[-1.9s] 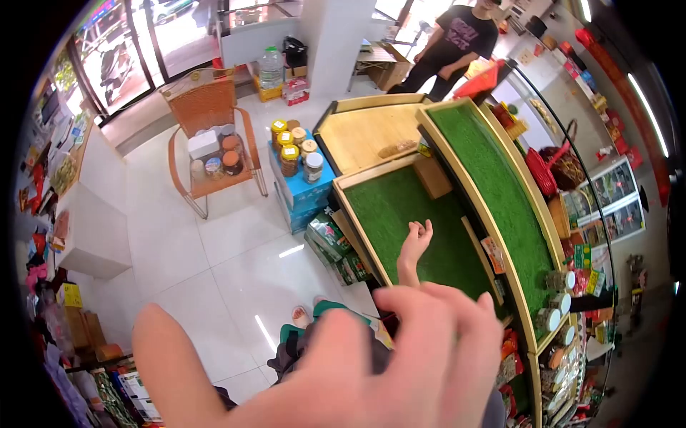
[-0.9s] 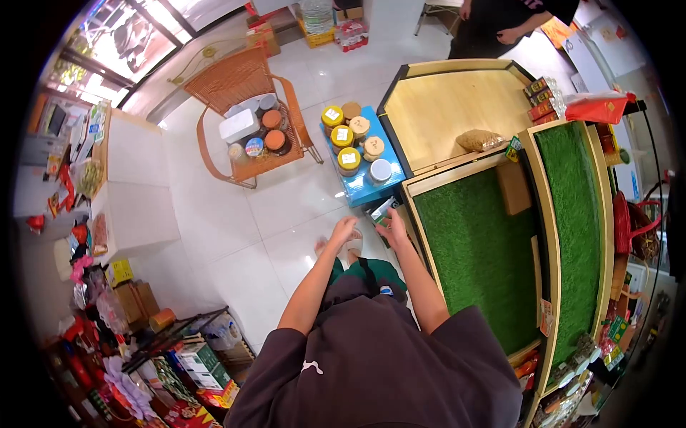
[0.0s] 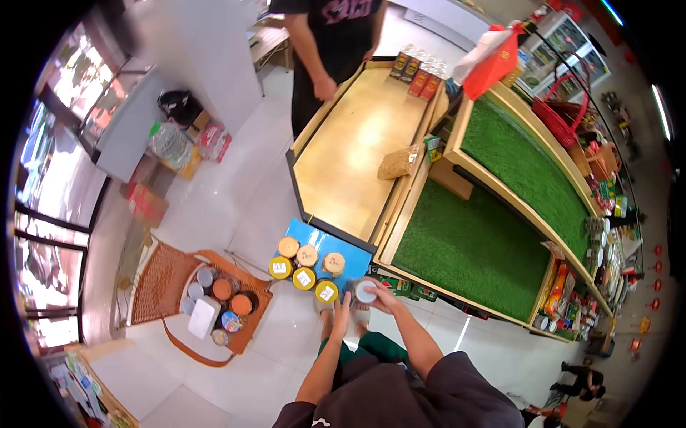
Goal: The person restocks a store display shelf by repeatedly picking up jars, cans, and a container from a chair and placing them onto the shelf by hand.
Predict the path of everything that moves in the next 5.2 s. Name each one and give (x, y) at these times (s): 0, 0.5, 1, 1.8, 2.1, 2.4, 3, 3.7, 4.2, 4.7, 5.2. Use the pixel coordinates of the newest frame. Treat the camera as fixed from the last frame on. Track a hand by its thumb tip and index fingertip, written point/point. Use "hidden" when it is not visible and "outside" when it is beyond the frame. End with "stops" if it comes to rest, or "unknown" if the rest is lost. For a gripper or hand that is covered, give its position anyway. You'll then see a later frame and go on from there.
clear jar with white lid: (363, 292) (389, 319) (423, 345) (507, 373) (537, 352) (562, 317) (600, 270) (598, 241) stops
left hand: (349, 295)/(344, 291) (382, 310)/(380, 306) (420, 332)/(414, 328) (508, 365)/(500, 355) (538, 348)/(530, 333) (560, 322)/(554, 302) (599, 273)/(589, 255) (601, 241)/(592, 237) (600, 241)/(584, 230) (594, 262)/(589, 248) (533, 305)/(528, 296)
right hand: (366, 288)/(362, 279) (391, 316)/(390, 306) (430, 339)/(422, 330) (507, 374)/(507, 368) (536, 354)/(533, 348) (560, 323)/(557, 315) (603, 274)/(596, 267) (600, 244)/(592, 239) (599, 247)/(591, 241) (592, 257)/(589, 255) (527, 296)/(521, 290)

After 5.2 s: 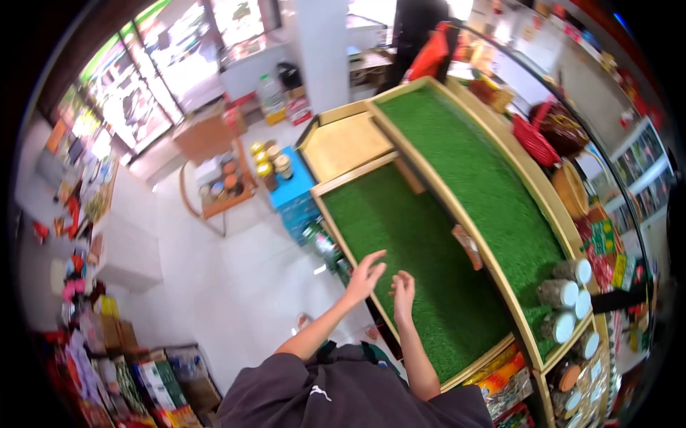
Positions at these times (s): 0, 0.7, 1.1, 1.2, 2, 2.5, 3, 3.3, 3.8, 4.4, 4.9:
jar with yellow lid: (267, 175) (267, 175) (267, 175) (267, 175) (265, 175) (268, 179) (263, 192) (265, 201) (276, 260) (304, 313) (385, 294)
left hand: (383, 268)/(383, 255) (239, 326)/(242, 330) (240, 259)/(245, 263) (238, 241)/(243, 246) (258, 163)/(263, 168) (264, 171)/(269, 174) (262, 184)/(268, 189) (265, 195)/(272, 198) (276, 256)/(286, 256) (305, 313)/(317, 313) (385, 289)/(398, 283)
right hand: (398, 278)/(400, 274) (327, 284)/(335, 285) (300, 251)/(304, 258) (297, 240)/(299, 247) (266, 167)/(277, 178) (266, 172)/(275, 175) (263, 182)/(270, 185) (264, 192)/(271, 193) (279, 255)/(284, 254) (309, 319)/(313, 309) (385, 302)/(396, 298)

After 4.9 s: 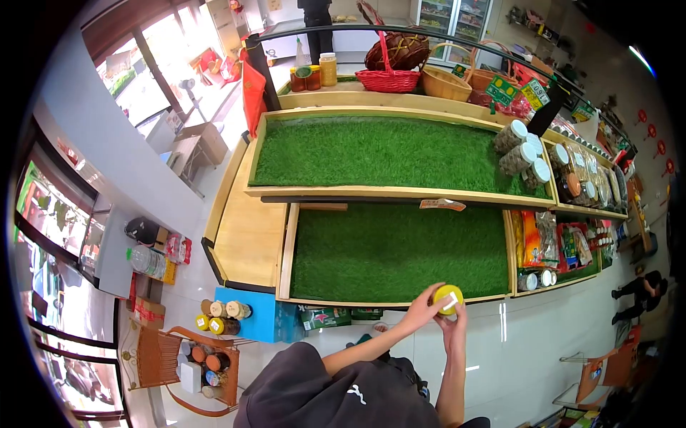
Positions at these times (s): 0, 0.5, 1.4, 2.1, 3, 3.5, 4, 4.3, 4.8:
jar with yellow lid: (447, 301) (428, 235) (493, 132) stops
left hand: (449, 299)/(443, 285) (427, 238)/(419, 219) (496, 129)/(485, 128) (488, 137)/(478, 133) (350, 335)/(349, 332) (306, 415)/(311, 409) (236, 372)/(242, 366) (206, 343)/(215, 338) (212, 329)/(217, 330)
right hand: (459, 305)/(454, 293) (429, 245)/(447, 217) (500, 133)/(490, 135) (497, 127)/(492, 145) (477, 161)/(476, 159) (329, 277)/(330, 274) (237, 329)/(250, 334) (219, 327)/(228, 327) (216, 322)/(228, 319)

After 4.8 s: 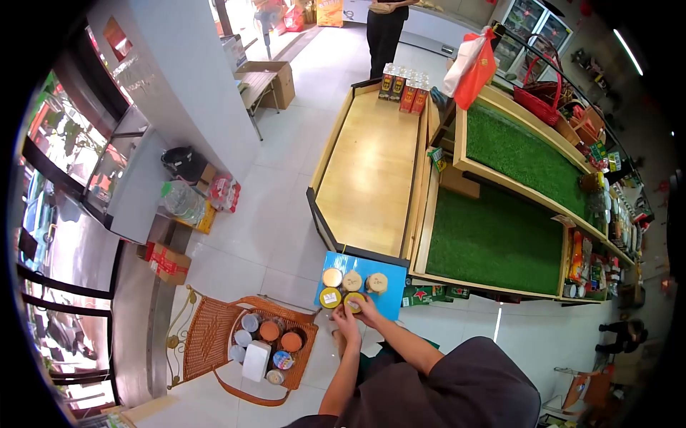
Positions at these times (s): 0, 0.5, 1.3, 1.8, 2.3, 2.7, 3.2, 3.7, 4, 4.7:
jar with yellow lid: (354, 303) (363, 320) (468, 369) (523, 365) (565, 309) (592, 261) (595, 200) stops
left hand: (344, 306)/(342, 306) (356, 315)/(350, 317) (472, 368)/(471, 357) (526, 360)/(522, 356) (566, 306)/(564, 301) (596, 263)/(593, 250) (601, 202)/(593, 195) (601, 196)/(591, 189) stops
right hand: (351, 297)/(357, 293) (362, 315)/(363, 307) (475, 368)/(469, 362) (533, 373)/(528, 364) (568, 315)/(570, 308) (597, 266)/(594, 257) (603, 205)/(594, 201) (600, 197)/(590, 193) (600, 198)/(589, 195) (601, 205)/(589, 204)

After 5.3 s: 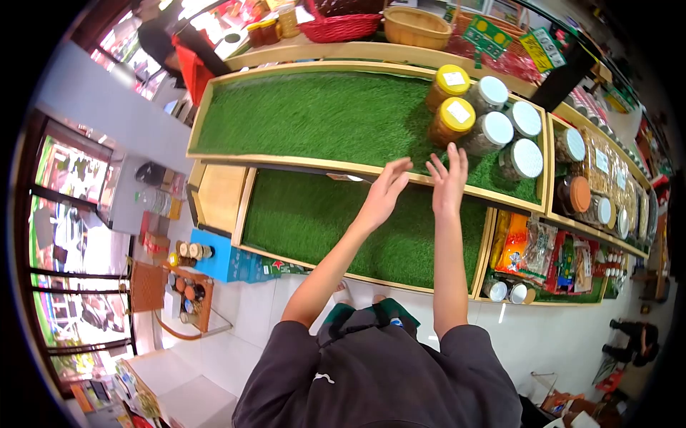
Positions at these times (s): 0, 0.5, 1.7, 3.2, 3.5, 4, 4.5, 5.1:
jar with yellow lid: (180, 260) (180, 260) (180, 260) (181, 263) (186, 278) (245, 303) (308, 344) (413, 225)
left hand: (402, 175)/(405, 160) (283, 287)/(288, 284) (227, 337)/(233, 337) (179, 256)/(187, 257) (181, 271)/(188, 272) (242, 293)/(250, 290) (302, 354)/(310, 327) (406, 247)/(407, 198)
right hand: (451, 148)/(460, 150) (416, 190)/(425, 180) (228, 283)/(239, 285) (174, 257)/(182, 256) (180, 273)/(187, 271) (238, 304)/(252, 299) (298, 358)/(328, 347) (409, 254)/(441, 226)

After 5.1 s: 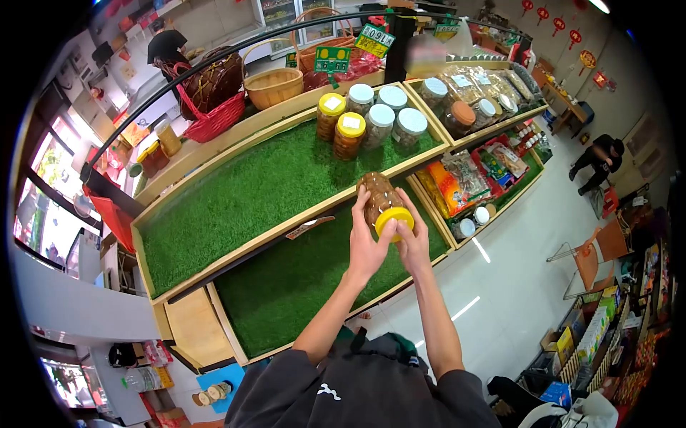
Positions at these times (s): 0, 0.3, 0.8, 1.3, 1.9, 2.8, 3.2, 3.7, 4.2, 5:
jar with yellow lid: (384, 207) (378, 167) (368, 157) stops
jar with beige lid: (219, 391) (219, 391) (219, 391) (219, 391) (219, 391) (219, 391) (219, 391) (219, 391) (219, 391) (233, 408)
left hand: (392, 221)/(366, 193) (377, 164)/(359, 155) (366, 153)/(354, 156) (366, 158)/(349, 162) (377, 239)/(370, 235) (369, 420)/(370, 419) outside outside (219, 406)/(219, 403) (229, 408)/(232, 403)
right hand: (399, 221)/(401, 193) (387, 174)/(389, 153) (377, 156)/(372, 147) (380, 152)/(373, 146) (383, 240)/(380, 231) (360, 340)/(364, 335) (304, 396)/(308, 393) (266, 384)/(271, 381) (220, 385)/(230, 381) (224, 404)/(224, 402)

